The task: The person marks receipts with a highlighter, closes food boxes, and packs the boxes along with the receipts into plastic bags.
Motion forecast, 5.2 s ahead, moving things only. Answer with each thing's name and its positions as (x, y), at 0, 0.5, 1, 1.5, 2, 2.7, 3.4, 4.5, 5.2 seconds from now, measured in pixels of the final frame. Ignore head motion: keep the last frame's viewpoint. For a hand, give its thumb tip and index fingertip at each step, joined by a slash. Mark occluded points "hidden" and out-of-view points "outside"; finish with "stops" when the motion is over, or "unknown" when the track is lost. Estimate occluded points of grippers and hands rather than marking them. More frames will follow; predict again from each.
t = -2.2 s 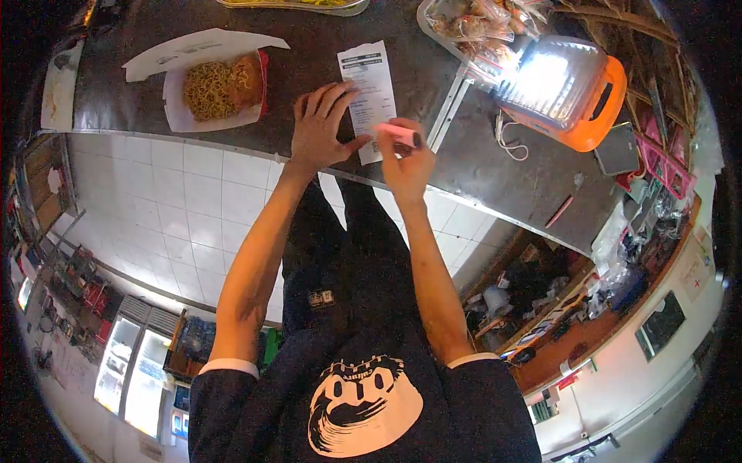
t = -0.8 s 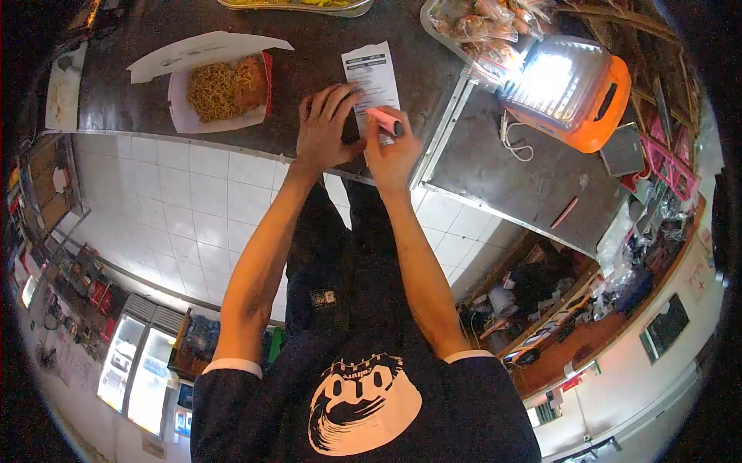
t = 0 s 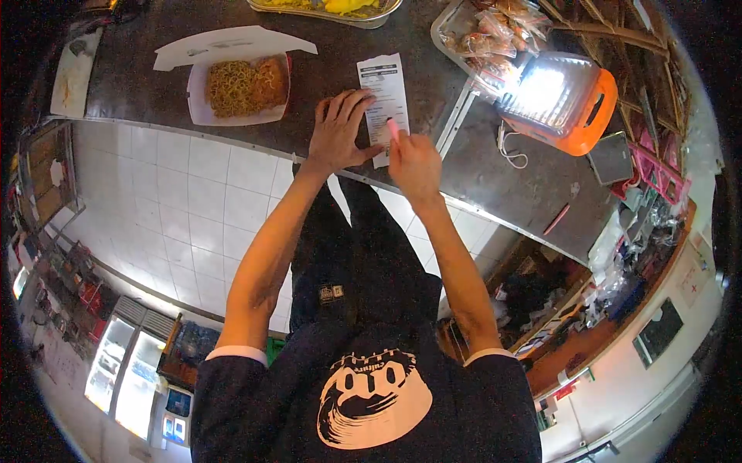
pink highlighter: (393, 130) (420, 116) (421, 143) stops
white and red food box: (239, 86) (239, 86) (239, 86) (238, 92) (243, 93) (234, 92) (238, 93) (254, 89) (255, 91)
left hand: (382, 146)/(371, 98) (383, 149)/(371, 99) (142, 97)/(130, 84) (181, 101)/(178, 92) (177, 104)/(188, 91) (213, 87)/(205, 49) (202, 127)/(217, 76) (233, 120)/(250, 103) (234, 122)/(254, 102)
right hand: (390, 146)/(391, 133) (419, 124)/(420, 120) (304, 48)/(315, 17) (294, 101)/(291, 78) (282, 90)/(291, 83) (245, 76)/(251, 39) (251, 128)/(223, 98) (393, 149)/(399, 136) (595, 111)/(588, 113)

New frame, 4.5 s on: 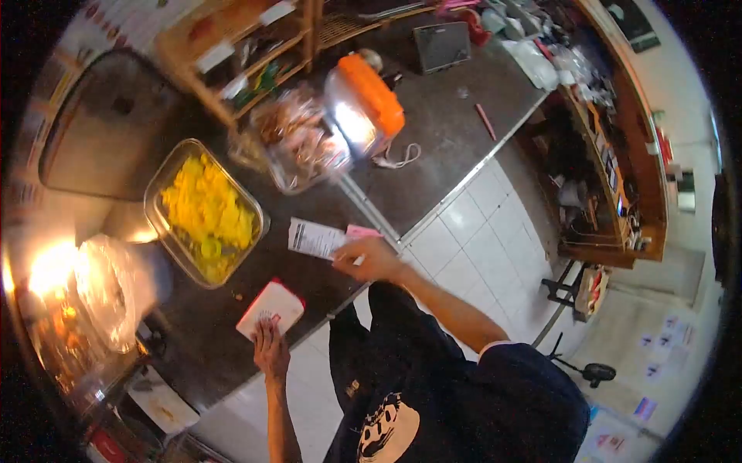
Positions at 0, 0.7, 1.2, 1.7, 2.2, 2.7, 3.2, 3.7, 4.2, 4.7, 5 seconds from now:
left hand: (280, 337)/(276, 322) (282, 337)/(277, 320) (286, 338)/(275, 322) (279, 339)/(272, 320) (276, 343)/(251, 324) (274, 343)/(251, 327) (274, 346)/(267, 332) stops
right hand: (341, 270)/(336, 261) (385, 64)/(387, 69) (399, 81)/(402, 85) (356, 260)/(356, 263) (297, 327)/(306, 333) (277, 340)/(272, 333) (277, 332)/(284, 324) (279, 346)/(284, 336) (279, 331)/(289, 323) (285, 331)/(294, 327) (287, 327)/(299, 320)

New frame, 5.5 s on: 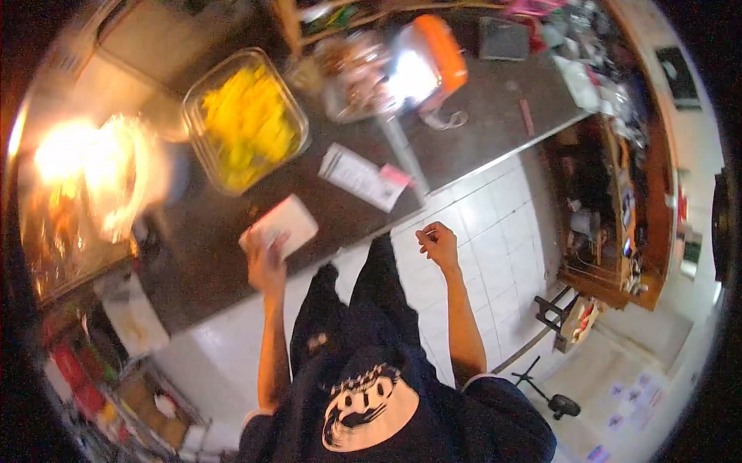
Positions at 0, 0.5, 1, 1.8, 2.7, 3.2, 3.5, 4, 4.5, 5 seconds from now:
white and red food box: (281, 229) (280, 234) (280, 234) (280, 234) (269, 238) (381, 240) (537, 231) (597, 157) (563, 78) (556, 79)
white paper receipt: (362, 177) (362, 177) (362, 177) (362, 177) (362, 177) (362, 177) (359, 174) (549, 96) (552, 103) (552, 103)
left hand: (275, 246)/(261, 229) (480, 150)/(477, 148) (456, 54)/(457, 60) (349, 212)/(345, 202) (222, 242)/(218, 239) (318, 200)/(309, 205) (358, 166)/(347, 174) (551, 98)/(545, 97) (550, 96)/(543, 88) (599, 105)/(597, 102)
right hand: (418, 233)/(424, 234) (453, 39)/(463, 40) (494, 95)/(495, 95) (398, 247)/(397, 249) (301, 252)/(301, 230) (397, 256)/(399, 217) (542, 254)/(557, 220) (604, 174)/(612, 150) (574, 86)/(574, 65) (583, 87)/(583, 85)

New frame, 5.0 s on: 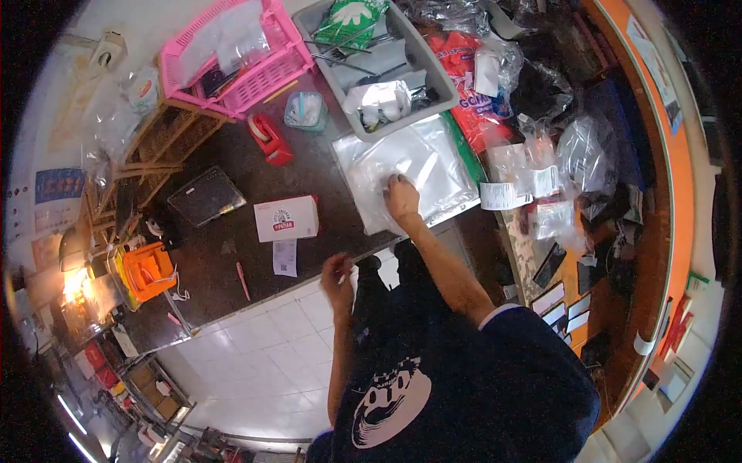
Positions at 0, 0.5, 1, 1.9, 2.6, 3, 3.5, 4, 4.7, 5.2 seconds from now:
clear plastic bag: (383, 191) (393, 196) (497, 221) (393, 220) (368, 241) (355, 254) (371, 251) (357, 272) (367, 249) (358, 253)
left hand: (348, 263)/(344, 256) (405, 182)/(397, 157) (324, 207)/(312, 196) (333, 246)/(336, 236) (319, 249)/(312, 269) (299, 242)/(292, 232) (340, 259)/(348, 267) (325, 245)/(327, 245) (349, 261)/(350, 254) (311, 269)/(316, 264)
right hand: (388, 190)/(392, 185) (406, 217)/(405, 213) (595, 205)/(591, 198) (501, 160)/(499, 152) (429, 215)/(432, 208) (411, 235)/(405, 213) (397, 210)/(397, 202) (374, 251)/(367, 243) (374, 233)/(374, 231) (402, 214)/(401, 209)

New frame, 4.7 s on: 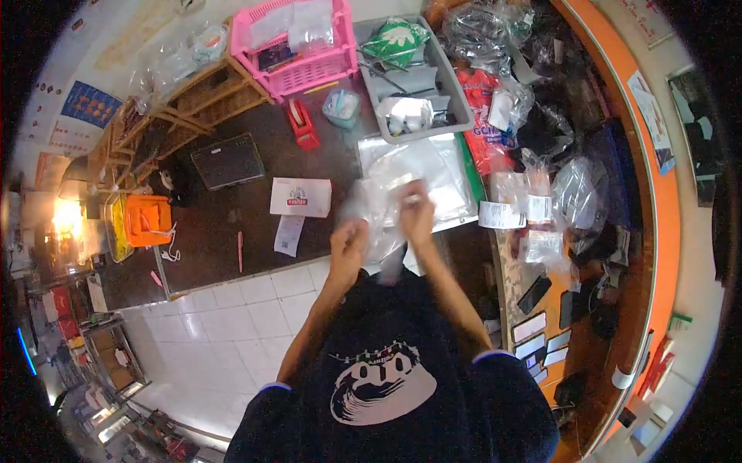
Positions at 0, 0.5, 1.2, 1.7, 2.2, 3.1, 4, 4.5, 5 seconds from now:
white and red food box: (300, 197) (300, 197) (300, 197) (295, 197) (400, 200) (323, 232) (332, 225) stops
clear plastic bag: (380, 220) (372, 222) (323, 226) (257, 318) (260, 275) (315, 237) (320, 240) (315, 238) (302, 236)
left hand: (362, 226)/(364, 221) (328, 223)/(333, 221) (285, 239)/(278, 224) (243, 350)/(232, 350) (247, 267)/(246, 257) (286, 272)/(280, 262) (287, 254)/(277, 248) (305, 272)/(309, 278) (239, 242)/(261, 237)
right hand: (386, 214)/(386, 212) (412, 203)/(412, 199) (377, 214)/(371, 201) (290, 221)/(278, 175) (403, 220)/(389, 166) (318, 253)/(294, 225) (322, 240)/(300, 216) (319, 229)/(304, 213) (347, 242)/(333, 232)

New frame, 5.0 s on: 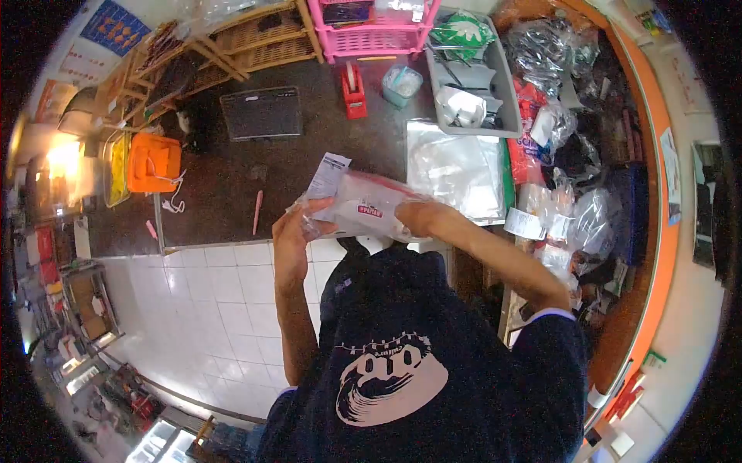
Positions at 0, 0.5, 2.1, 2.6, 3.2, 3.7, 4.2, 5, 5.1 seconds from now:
white and red food box: (373, 206) (368, 207) (368, 197) (368, 197) (368, 197) (368, 197) (368, 197) (375, 222) (370, 218)
clear plastic bag: (359, 210) (354, 204) (373, 182) (337, 205) (323, 213) (349, 196) (369, 201) (339, 202) (329, 197)
clear disposable plastic glove: hidden hidden (491, 90) (349, 224) hidden hidden hidden hidden hidden
left hand: (298, 205)/(321, 203) (295, 209)/(318, 203) (328, 210)/(333, 209) (292, 198)/(303, 193) (300, 195)/(304, 185) (282, 219)/(259, 195) (360, 216)/(357, 203) (360, 231)/(351, 217) (355, 217)/(345, 204)
right hand: (396, 223)/(382, 210) (412, 207)/(411, 204) (511, 92)/(509, 84) (357, 208)/(351, 192) (345, 213)/(341, 202) (444, 212)/(454, 165) (375, 205)/(377, 190) (410, 227)/(394, 202) (406, 227)/(373, 193)

